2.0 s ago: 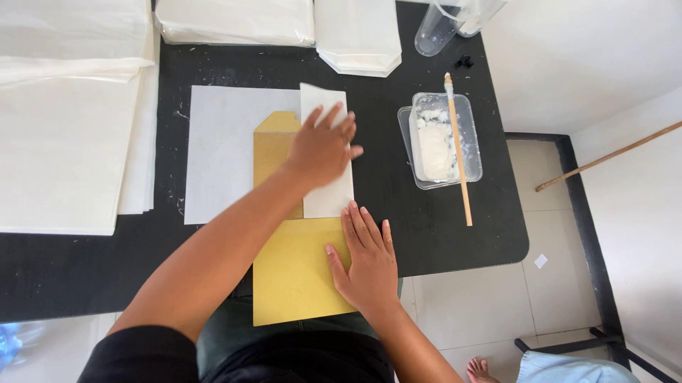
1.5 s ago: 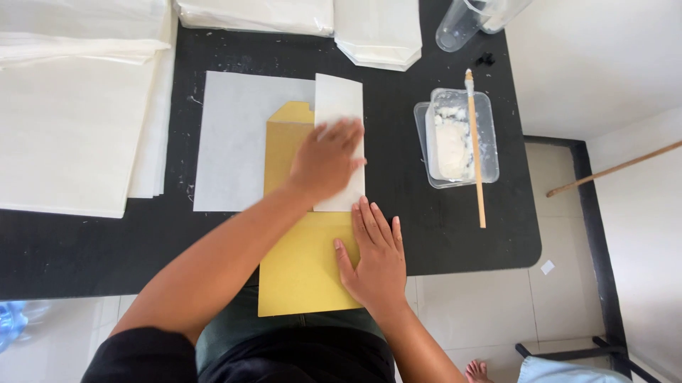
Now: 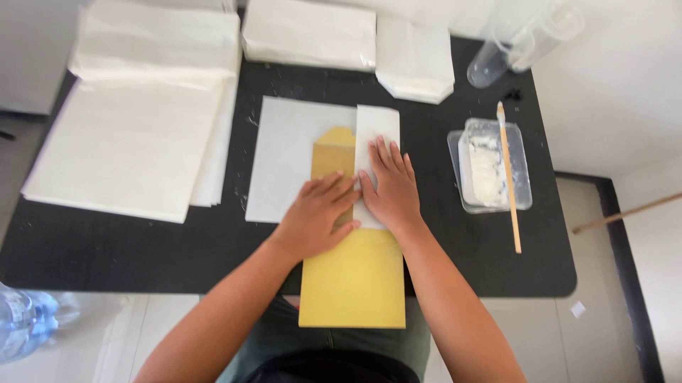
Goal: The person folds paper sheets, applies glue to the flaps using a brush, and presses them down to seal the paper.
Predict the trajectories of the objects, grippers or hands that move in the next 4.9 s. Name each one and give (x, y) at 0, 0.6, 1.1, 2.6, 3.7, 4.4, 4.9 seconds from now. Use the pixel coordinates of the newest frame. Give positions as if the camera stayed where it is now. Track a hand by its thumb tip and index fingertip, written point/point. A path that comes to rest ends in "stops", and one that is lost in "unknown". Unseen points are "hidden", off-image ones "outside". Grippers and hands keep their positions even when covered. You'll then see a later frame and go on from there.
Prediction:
white paper sheet: (341, 165) (344, 165) (346, 167) (361, 167) stops
left hand: (358, 226)/(362, 194) (326, 154)/(315, 139) (311, 141)/(296, 103) (357, 176)/(349, 195) (366, 198)/(371, 164) (375, 195)/(360, 181) (367, 200)/(375, 162)
right hand: (362, 174)/(370, 146) (363, 172)/(373, 145) (364, 175)/(374, 147) (356, 176)/(374, 149) (366, 171)/(370, 147) (301, 140)/(316, 124) (339, 164)/(355, 126)

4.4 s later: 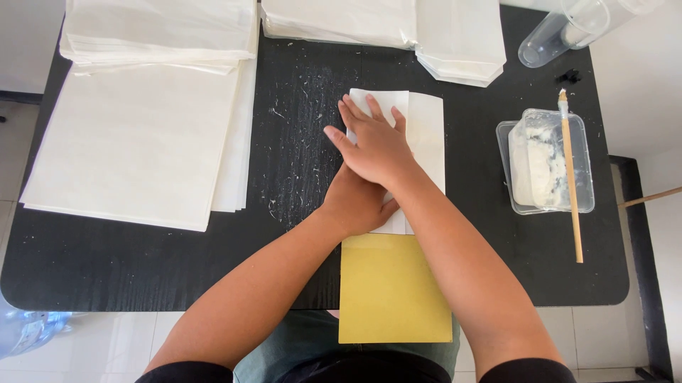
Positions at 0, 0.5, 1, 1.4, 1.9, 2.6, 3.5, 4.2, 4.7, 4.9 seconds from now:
white paper sheet: (395, 161) (396, 156) (384, 155) (384, 158) (415, 162) (413, 161) (417, 158) stops
yellow cardboard template: (393, 240) (393, 240) (393, 240) (393, 240) (425, 245) (426, 245) (428, 241) stops
left hand: (419, 192)/(396, 174) (401, 193)/(411, 151) (409, 191)/(406, 145) (414, 193)/(408, 150) (446, 190)/(436, 153) (452, 159)/(434, 116) (393, 141)/(376, 102) (406, 249)/(377, 212) (424, 243)/(419, 159) (423, 240)/(418, 152)
right hand: (328, 127)/(342, 107) (376, 156)/(392, 110) (425, 284)/(432, 242) (417, 289)/(426, 243) (421, 263)/(431, 224) (420, 260)/(424, 225) (425, 255)/(426, 224) (423, 248)/(426, 220) (423, 251)/(429, 215) (423, 252)/(434, 212)

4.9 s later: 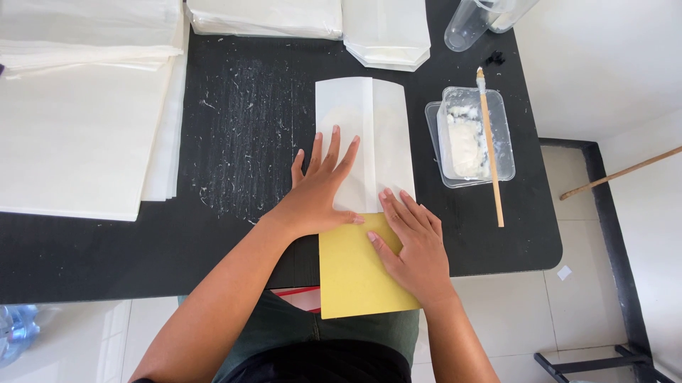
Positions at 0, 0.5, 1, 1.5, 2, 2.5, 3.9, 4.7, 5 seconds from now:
white paper sheet: (364, 145) (365, 141) (347, 144) (347, 143) (344, 136) (343, 138) (321, 141) stops
yellow cardboard template: (365, 220) (365, 220) (365, 220) (367, 216) (370, 207) (369, 209) (349, 213) stops
wooden glue brush: (491, 147) (491, 147) (491, 147) (491, 147) (494, 135) (505, 115) (580, 105) (569, 107) (560, 112)
left hand: (368, 223)/(358, 140) (346, 192)/(346, 120) (311, 185)/(292, 176) (377, 189)/(380, 165) (382, 186)/(380, 161) (381, 189)/(379, 161) (142, 316)/(178, 293) unknown
right hand: (369, 235)/(379, 196) (369, 234)/(380, 198) (370, 234)/(379, 201) (374, 233)/(382, 201) (484, 151)/(483, 152) (502, 129)/(487, 129) (598, 124)/(572, 108) (595, 123)/(563, 111) (584, 126)/(555, 113)

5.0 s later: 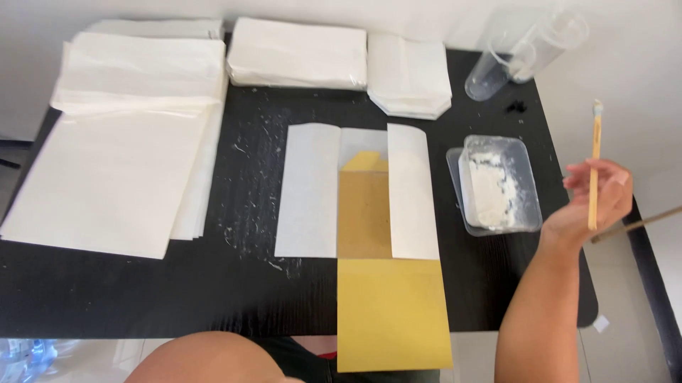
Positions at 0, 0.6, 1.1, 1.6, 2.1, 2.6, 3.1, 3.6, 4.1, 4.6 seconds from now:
yellow cardboard template: (389, 261) (389, 261) (394, 260) (390, 260) (386, 261) (386, 261) (378, 256) stops
wooden glue brush: (595, 165) (632, 188) (636, 193) (628, 183) (631, 190) (630, 190) (625, 186) (633, 188) (635, 196) (636, 187)
left hand: outside (369, 212)/(383, 206) (388, 242)/(397, 217) (389, 248)/(394, 220) (386, 244)/(391, 216) (383, 232)/(389, 207) (381, 230)/(392, 203) stops
right hand: (621, 180)/(588, 165) (650, 199)/(634, 186) (630, 179)/(623, 177) (605, 167)/(601, 164) (619, 175)/(612, 171) (619, 174)/(612, 169) (617, 172)/(612, 168) (626, 174)/(614, 172) (645, 183)/(631, 179) (621, 172)/(611, 170)

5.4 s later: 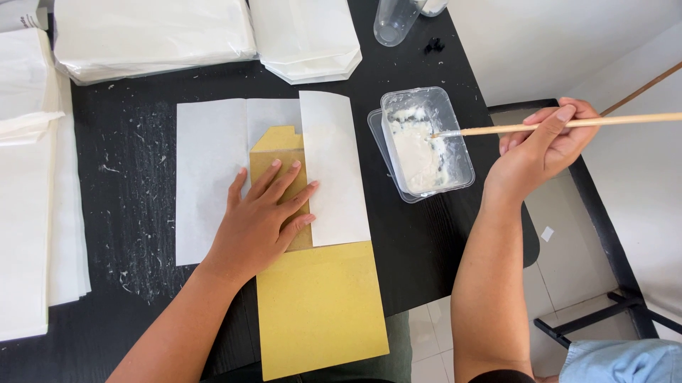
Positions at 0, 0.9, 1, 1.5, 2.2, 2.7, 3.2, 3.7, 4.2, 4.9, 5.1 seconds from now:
wooden glue brush: (558, 126) (570, 120) (569, 126) (529, 122) (296, 136) (290, 157) (295, 185) (302, 189) (306, 187) (278, 134) (280, 137)
left hand: (308, 218)/(317, 185) (307, 218)/(315, 187) (302, 213)/(314, 187) (321, 203)/(314, 168) (322, 206)/(314, 166) (311, 207)/(304, 176) (312, 200)/(302, 177) (313, 200)/(301, 181) (313, 198)/(298, 184) (310, 194)/(293, 188) (316, 193)/(299, 188)
right hand: (569, 111)/(557, 108) (567, 104)/(555, 103) (576, 113)/(563, 111) (567, 113)/(546, 111) (272, 129)/(279, 111) (260, 163)/(247, 166) (241, 201)/(239, 185) (248, 207)/(245, 194) (252, 198)/(252, 191) (246, 173)/(254, 167) (241, 175)/(250, 171)

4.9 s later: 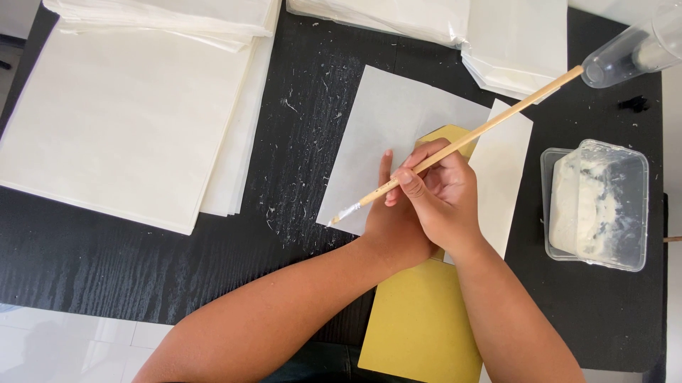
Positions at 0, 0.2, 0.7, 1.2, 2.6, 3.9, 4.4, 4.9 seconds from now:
wooden glue brush: (456, 145) (460, 151) (449, 155) (461, 146) (474, 150) (482, 167) (467, 168) (465, 128)
left hand: (439, 211)/(418, 196) (440, 211)/(420, 197) (378, 167)/(417, 149) (378, 191)/(405, 168) (447, 222)/(430, 192) (448, 225)/(437, 187) (406, 219)/(403, 200) (449, 222)/(437, 194)
right hand: (404, 170)/(408, 165) (399, 171)/(406, 169) (395, 164)/(405, 163) (399, 163)/(410, 163) (402, 164)/(416, 163) (406, 169)/(419, 155) (397, 187)/(407, 167) (404, 135)/(409, 146)

